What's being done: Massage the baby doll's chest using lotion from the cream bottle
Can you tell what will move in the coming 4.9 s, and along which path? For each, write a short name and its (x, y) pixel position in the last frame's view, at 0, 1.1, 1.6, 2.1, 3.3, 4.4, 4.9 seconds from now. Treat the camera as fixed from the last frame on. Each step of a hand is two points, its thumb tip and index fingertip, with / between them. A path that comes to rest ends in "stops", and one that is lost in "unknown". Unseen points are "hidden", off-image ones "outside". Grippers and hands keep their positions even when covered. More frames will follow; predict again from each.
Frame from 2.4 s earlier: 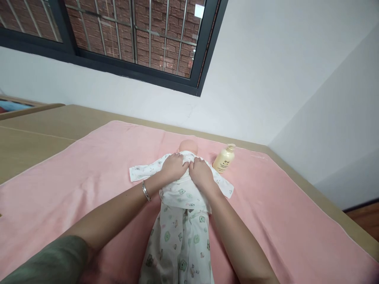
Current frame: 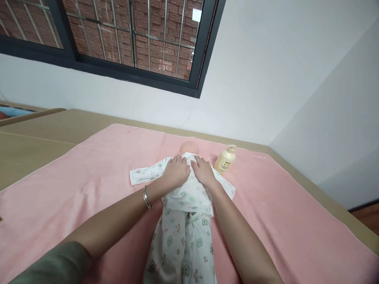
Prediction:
right hand: (193, 160)/(192, 157) (191, 163)/(191, 162) (191, 162)/(193, 157) (191, 163)/(191, 159) (191, 164)/(190, 164) (190, 162)/(190, 155) (193, 160)/(194, 152)

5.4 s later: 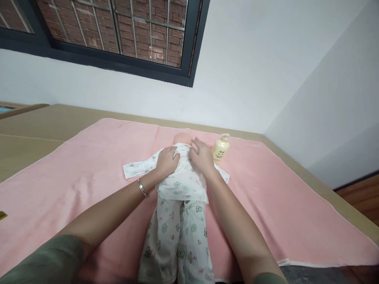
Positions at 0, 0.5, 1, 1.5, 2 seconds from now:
left hand: (177, 152)/(178, 148) (214, 137)/(217, 137) (206, 127)/(214, 133) (190, 135)/(199, 137) (188, 133)/(201, 132)
right hand: (192, 147)/(190, 139) (229, 140)/(231, 127) (223, 141)/(218, 135) (221, 140)/(217, 133) (199, 130)/(197, 123)

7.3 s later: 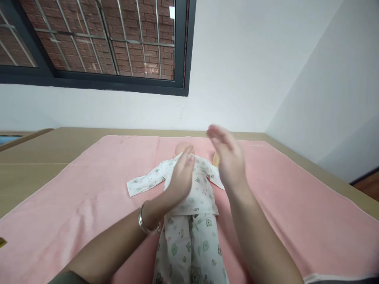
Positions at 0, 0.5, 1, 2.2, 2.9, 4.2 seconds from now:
left hand: (192, 156)/(193, 145) (175, 159)/(180, 155) (176, 159)/(179, 155) (181, 164)/(183, 158) stops
right hand: (214, 140)/(210, 123) (182, 163)/(177, 158) (183, 162)/(182, 156) (183, 161)/(187, 157) (189, 160)/(190, 157) (189, 162)/(190, 160)

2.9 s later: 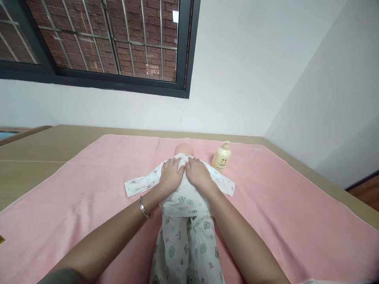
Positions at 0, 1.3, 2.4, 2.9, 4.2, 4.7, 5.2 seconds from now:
left hand: (182, 165)/(181, 159) (179, 165)/(180, 159) (182, 168)/(181, 161) (183, 170)/(182, 164) (176, 166)/(179, 159) (175, 163)/(178, 157) (199, 137)/(210, 141)
right hand: (188, 162)/(189, 159) (188, 163)/(190, 161) (191, 162)/(191, 162) (190, 162)/(190, 163) (189, 162)/(186, 152) (186, 165)/(182, 157) (228, 149)/(223, 138)

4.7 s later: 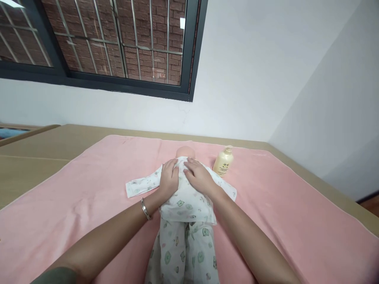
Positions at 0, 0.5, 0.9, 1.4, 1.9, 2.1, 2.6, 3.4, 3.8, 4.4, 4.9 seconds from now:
left hand: (175, 166)/(179, 160) (200, 141)/(211, 145) (207, 142)/(218, 148) (180, 146)/(190, 146) (181, 139)/(193, 136) (168, 135)/(174, 128) (211, 166)/(210, 139) (214, 186)/(209, 142) (162, 141)/(164, 126) (178, 163)/(182, 158) (179, 165)/(181, 159)
right hand: (187, 169)/(183, 160) (230, 154)/(225, 142) (227, 154)/(222, 146) (226, 152)/(223, 145) (183, 155)/(186, 134) (154, 183)/(170, 142) (203, 169)/(215, 132) (204, 183)/(210, 135) (182, 207)/(189, 146) (182, 170)/(176, 161) (182, 171)/(180, 162)

